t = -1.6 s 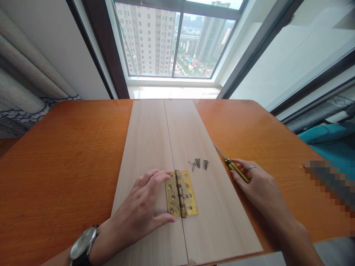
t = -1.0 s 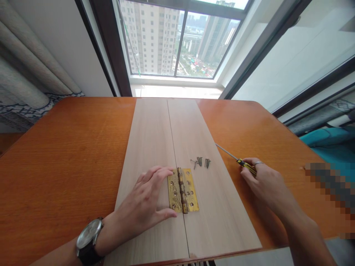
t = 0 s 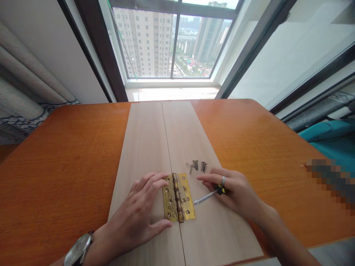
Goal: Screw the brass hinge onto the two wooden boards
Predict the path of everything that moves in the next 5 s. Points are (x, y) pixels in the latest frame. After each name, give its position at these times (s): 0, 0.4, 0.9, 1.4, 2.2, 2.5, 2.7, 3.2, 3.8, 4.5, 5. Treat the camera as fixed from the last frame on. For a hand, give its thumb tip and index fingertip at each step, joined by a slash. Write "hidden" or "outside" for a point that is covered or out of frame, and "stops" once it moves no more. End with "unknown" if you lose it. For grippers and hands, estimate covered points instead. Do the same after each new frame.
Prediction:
yellow and black screwdriver: (217, 191) (208, 210) (209, 212) (209, 212) (209, 212) (211, 212) (210, 213) (211, 213) (210, 213) (209, 212) (209, 209)
left hand: (163, 218)/(170, 188) (159, 217)/(170, 189) (162, 217)/(169, 191) (164, 219)/(169, 191) (165, 221)/(169, 191) (166, 221)/(170, 192) (165, 220)/(169, 192) (167, 223)/(169, 189) (165, 220)/(169, 191) (162, 217)/(169, 195) (169, 220)/(169, 196)
right hand: (207, 183)/(197, 180) (198, 199)/(187, 194) stops

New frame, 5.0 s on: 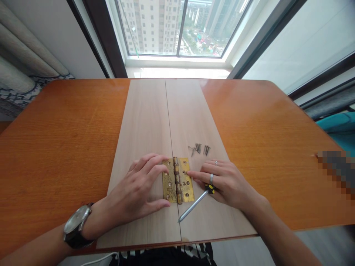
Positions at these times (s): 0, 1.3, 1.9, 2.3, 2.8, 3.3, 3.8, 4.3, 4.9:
yellow and black screwdriver: (208, 191) (205, 184) (206, 185) (206, 185) (207, 186) (207, 186) (221, 156) (224, 143) (213, 138)
left hand: (167, 198)/(168, 176) (167, 197)/(171, 174) (166, 195)/(172, 172) (167, 196)/(171, 172) (169, 197)/(172, 171) (168, 197)/(172, 172) (168, 197)/(171, 170) (167, 197)/(170, 166) (168, 199)/(169, 160)
right hand: (198, 180)/(188, 176) (196, 178)/(186, 173) (196, 178)/(186, 172) (196, 177)/(187, 172) (197, 177)/(188, 173) (197, 178)/(187, 171) (211, 156)/(210, 148) (221, 153)/(218, 146) (204, 146)/(201, 138)

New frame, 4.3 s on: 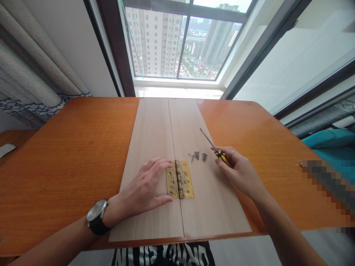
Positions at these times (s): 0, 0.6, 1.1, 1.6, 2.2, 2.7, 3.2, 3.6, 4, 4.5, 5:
yellow and black screwdriver: (217, 151) (209, 147) (209, 148) (212, 149) (192, 154) (176, 161) (176, 161) (180, 156) (205, 163) (202, 166) (200, 165)
small metal screw: (205, 157) (205, 157) (204, 157) (204, 157) (179, 162) (176, 163) (172, 164) stops
left hand: (170, 198)/(173, 168) (171, 201)/(172, 164) (170, 200)/(172, 165) (169, 199)/(173, 165) (171, 200)/(173, 164) (173, 201)/(170, 165) (173, 199)/(172, 165) (173, 200)/(173, 162) (171, 172)/(174, 165) (173, 167)/(172, 168) (173, 166)/(173, 167)
right hand: (216, 160)/(213, 154) (201, 154)/(199, 147) (200, 152)/(200, 154) (204, 154)/(205, 158) (184, 158)/(185, 160) (173, 164)/(173, 170) (171, 165)/(173, 167) (175, 164)/(173, 157) (213, 170)/(198, 162) (207, 168)/(196, 167) (204, 165)/(196, 167)

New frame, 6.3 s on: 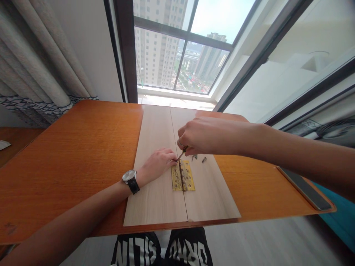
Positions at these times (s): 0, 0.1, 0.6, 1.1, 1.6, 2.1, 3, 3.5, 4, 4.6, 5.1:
left hand: (176, 162)/(176, 165) (176, 162)/(175, 165) (177, 169)/(176, 164) (178, 177)/(175, 164) stops
right hand: (188, 149)/(195, 151) (185, 151)/(190, 151) (194, 145)/(185, 149) (192, 149)/(179, 142) (184, 154)/(182, 147) (190, 154)/(184, 153) unknown

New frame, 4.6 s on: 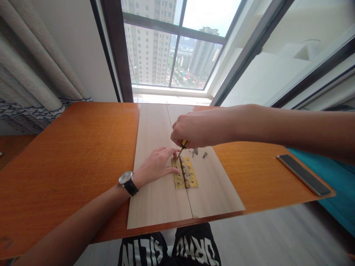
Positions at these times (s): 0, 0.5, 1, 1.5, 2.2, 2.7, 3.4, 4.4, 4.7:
yellow and black screwdriver: (184, 145) (181, 146) (182, 147) (185, 149) (184, 149) (185, 151) (177, 154) (180, 152) (184, 148)
right hand: (189, 143)/(186, 146) (183, 148)/(186, 142) (185, 145)/(190, 143) (190, 146)/(192, 146) (182, 145)/(189, 144) (187, 149)/(195, 146) (181, 149)/(184, 149) (174, 147)/(182, 146) (188, 151)/(183, 147)

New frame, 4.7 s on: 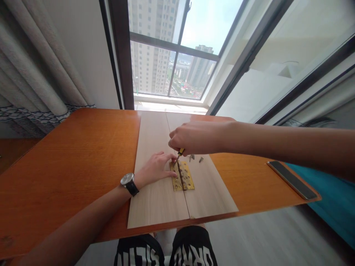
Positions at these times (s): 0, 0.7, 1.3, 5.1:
left hand: (176, 176)/(176, 163) (175, 176)/(175, 164) (174, 176)/(174, 165) (177, 184)/(178, 162)
right hand: (185, 154)/(180, 150) (186, 148)/(187, 151) (183, 153)/(184, 152) (188, 154)/(186, 155)

